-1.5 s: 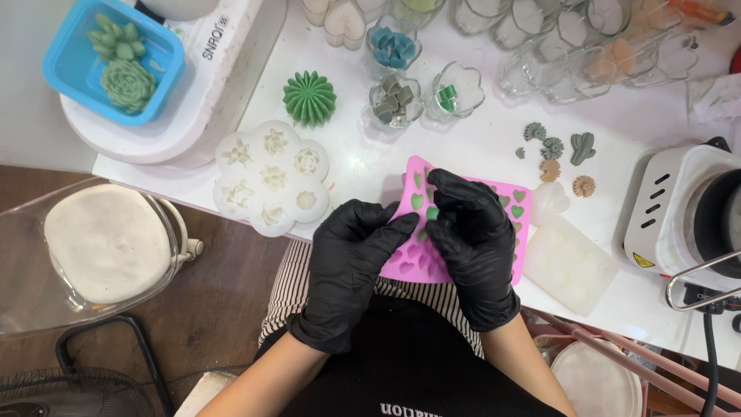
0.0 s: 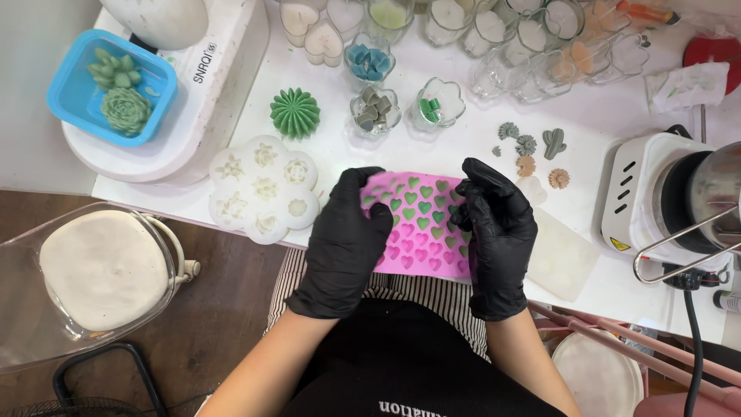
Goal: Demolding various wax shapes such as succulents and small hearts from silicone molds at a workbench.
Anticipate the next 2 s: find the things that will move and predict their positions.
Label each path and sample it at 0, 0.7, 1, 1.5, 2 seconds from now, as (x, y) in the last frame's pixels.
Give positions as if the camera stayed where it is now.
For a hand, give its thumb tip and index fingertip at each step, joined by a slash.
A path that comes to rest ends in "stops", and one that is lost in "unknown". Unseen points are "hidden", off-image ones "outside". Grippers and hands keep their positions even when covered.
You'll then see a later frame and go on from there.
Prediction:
small green wax heart: hidden (428, 213) (435, 209) (464, 110) (425, 98)
left hand: (382, 207)/(373, 173) (408, 210)/(401, 188) (411, 213)/(401, 191) (387, 197)/(381, 182) (391, 196)/(372, 161)
right hand: (467, 199)/(474, 170) (413, 233)/(425, 190) (424, 220)/(433, 192) (461, 128)/(474, 90) (457, 189)/(458, 157)

